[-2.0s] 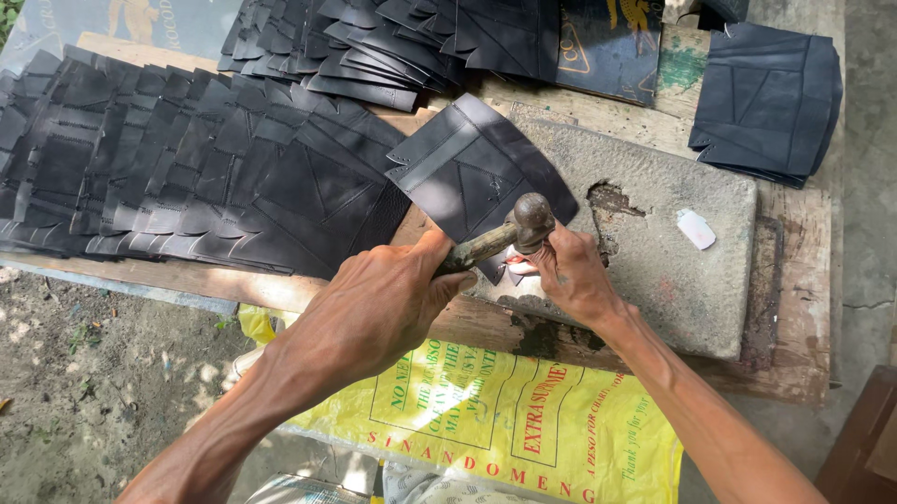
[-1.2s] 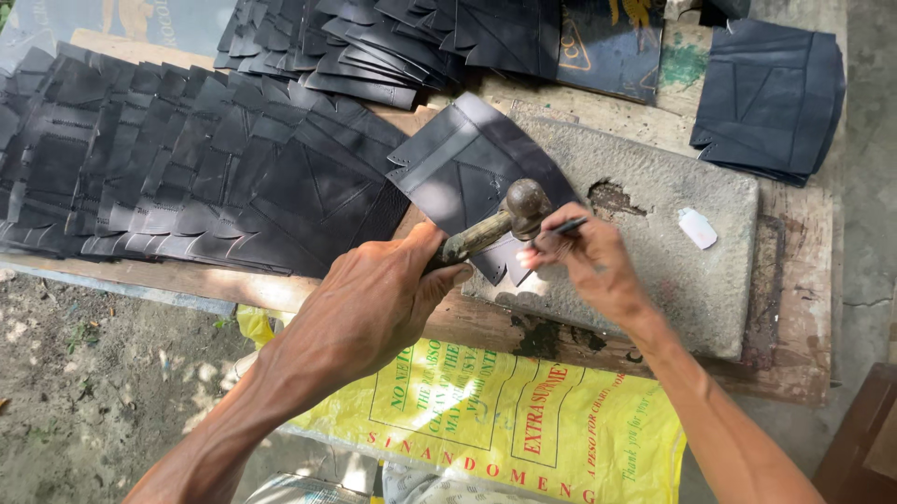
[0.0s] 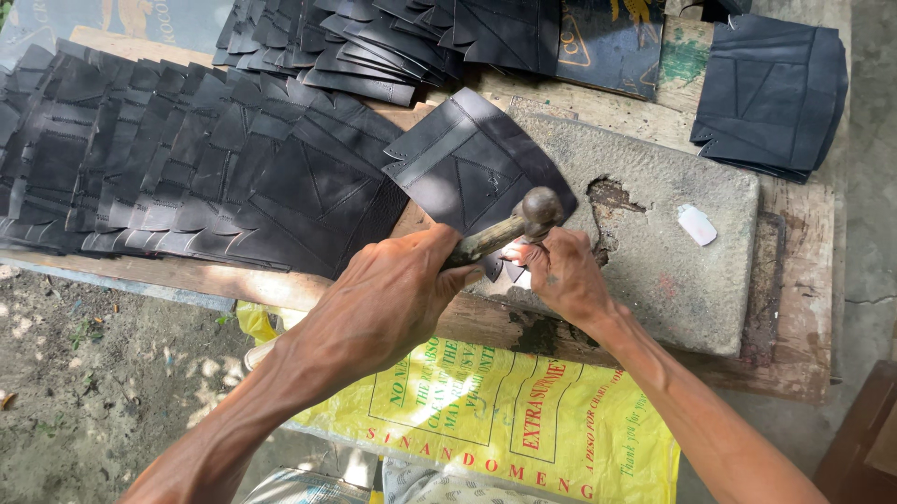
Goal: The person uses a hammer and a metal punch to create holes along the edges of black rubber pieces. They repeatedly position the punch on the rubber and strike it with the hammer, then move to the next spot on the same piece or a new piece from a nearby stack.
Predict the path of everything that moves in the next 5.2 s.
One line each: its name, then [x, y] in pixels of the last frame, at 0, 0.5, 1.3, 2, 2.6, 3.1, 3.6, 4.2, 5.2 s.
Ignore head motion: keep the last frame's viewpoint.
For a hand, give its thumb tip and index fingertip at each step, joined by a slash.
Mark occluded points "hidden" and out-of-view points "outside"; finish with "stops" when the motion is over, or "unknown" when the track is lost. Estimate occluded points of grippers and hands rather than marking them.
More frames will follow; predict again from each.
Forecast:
wooden-handled ball-peen hammer: [465, 252] [483, 244] [448, 241] [453, 238] [467, 247] [476, 245] [478, 258] [472, 254] [468, 255]
left hand: [479, 272]/[439, 271] [488, 266]/[450, 265] [462, 263]/[429, 265] [479, 260]/[433, 264] [492, 269]/[448, 266] [498, 269]/[469, 251] [484, 277]/[447, 286] [493, 272]/[447, 274] [478, 281]/[440, 285]
right hand: [526, 246]/[524, 258] [524, 248]/[520, 246] [537, 257]/[530, 260] [535, 260]/[529, 262] [530, 261]/[526, 262] [528, 262]/[528, 259] [524, 265]/[534, 263] [525, 261]/[531, 262] [530, 255]/[534, 253]

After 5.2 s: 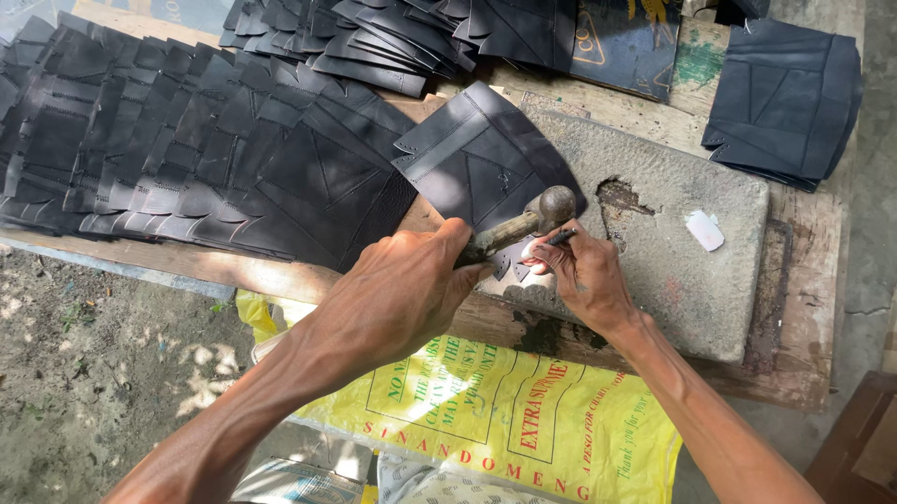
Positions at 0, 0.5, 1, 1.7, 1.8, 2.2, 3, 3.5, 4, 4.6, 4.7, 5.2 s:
wooden-handled ball-peen hammer: [476, 246] [479, 247] [491, 250] [469, 237] [470, 239] [511, 264] [386, 310] [396, 292] [397, 318] [389, 329] [384, 324] [339, 229]
thin metal punch: [552, 244] [540, 249] [546, 243] [554, 235] [551, 238] hidden hidden [859, 110] [757, 136] [581, 60] [538, 41] [638, 166]
black notched rubber piece: [486, 167] [486, 167] [486, 167] [486, 167] [486, 167] [486, 167] [487, 189] [754, 21] [787, 82] stops
black notched rubber piece: [334, 185] [334, 185] [334, 185] [334, 185] [334, 185] [334, 185] [334, 185] [334, 185] [334, 185] [292, 177] [378, 129] [504, 193]
left hand: [486, 273]/[446, 276] [490, 272]/[447, 272] [501, 271]/[460, 268] [478, 262]/[432, 266] [481, 263]/[435, 266] [559, 267]/[526, 236] [387, 320]/[377, 296] [409, 310]/[400, 283] [389, 340]/[377, 306] [387, 343]/[375, 317] [382, 342]/[369, 317] [384, 217]/[366, 216]
right hand: [536, 249]/[540, 246] [527, 253]/[531, 253] [527, 254]/[527, 253] [536, 239]/[545, 241] [535, 241]/[542, 241] [523, 258]/[522, 255] [528, 238]/[576, 188] [810, 104]/[842, 76] [721, 131]/[727, 134] [378, 144]/[397, 121] [480, 68]/[494, 47] [604, 174]/[615, 149]

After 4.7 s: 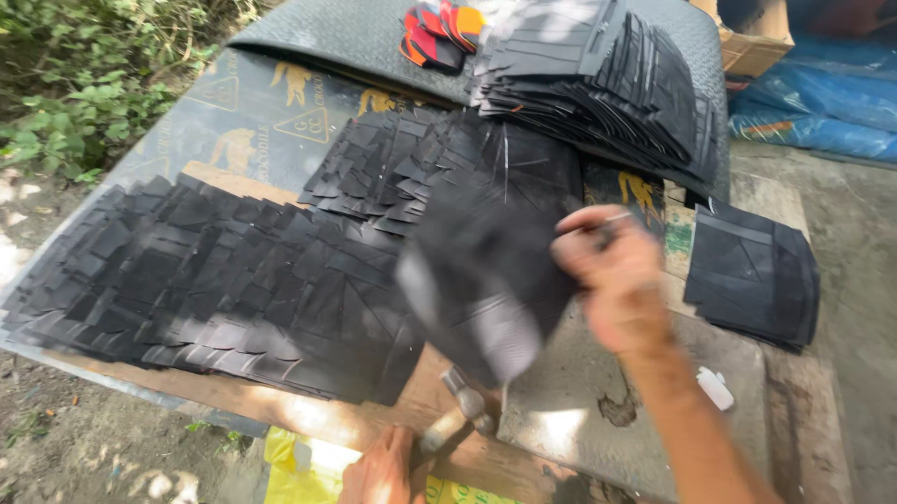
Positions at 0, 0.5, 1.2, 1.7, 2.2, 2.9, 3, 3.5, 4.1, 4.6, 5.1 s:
wooden-handled ball-peen hammer: [428, 445] [418, 354] [497, 327] [494, 317] [488, 369] [495, 329] [512, 333] [521, 370] [597, 420] [633, 415] [560, 390]
thin metal punch: [605, 235] [660, 315] [572, 298] [642, 375] [626, 395] [585, 390] [590, 394] [586, 391] hidden hidden hidden
black notched rubber piece: [488, 287] [550, 328] [641, 380] [606, 355] [592, 341] [622, 337] stops
left hand: [424, 466]/[413, 437] [460, 348]/[438, 344] [530, 325]/[519, 329] [534, 339]/[515, 327] [531, 372]/[512, 378] [513, 341]/[491, 349] [527, 346]/[501, 340] [538, 391]/[507, 381] [632, 449]/[582, 426] [667, 443]/[628, 407] [579, 410]/[539, 402]
right hand: [561, 247]/[570, 233] [632, 319]/[639, 299] [573, 287]/[574, 302] [651, 367]/[639, 369] [609, 404]/[612, 391] [584, 394]/[580, 393] [585, 396]/[580, 392] [582, 392]/[575, 392] [581, 395]/[576, 388] [570, 408]/[565, 402] [577, 385]/[577, 378]

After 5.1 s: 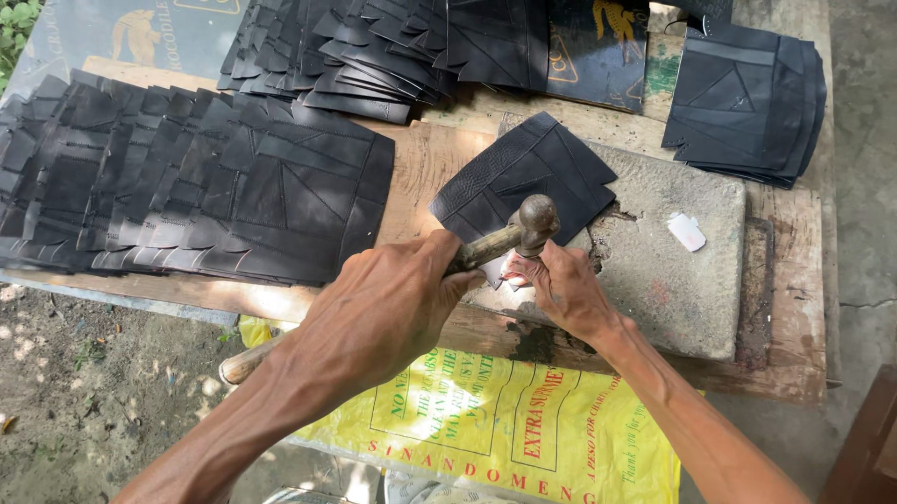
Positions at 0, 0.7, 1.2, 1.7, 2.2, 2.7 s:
wooden-handled ball-peen hammer: [455, 259] [483, 248] [467, 264] [455, 256] [502, 259] [468, 262]
left hand: [474, 275]/[438, 274] [498, 278]/[466, 268] [474, 277]/[445, 284] [468, 274]/[435, 281] [527, 289]/[499, 261] [478, 282]/[443, 283]
right hand: [516, 261]/[519, 256] [521, 265]/[523, 266] [509, 268]/[515, 267] [517, 257]/[514, 251] [505, 276]/[509, 266] [533, 245]/[523, 254]

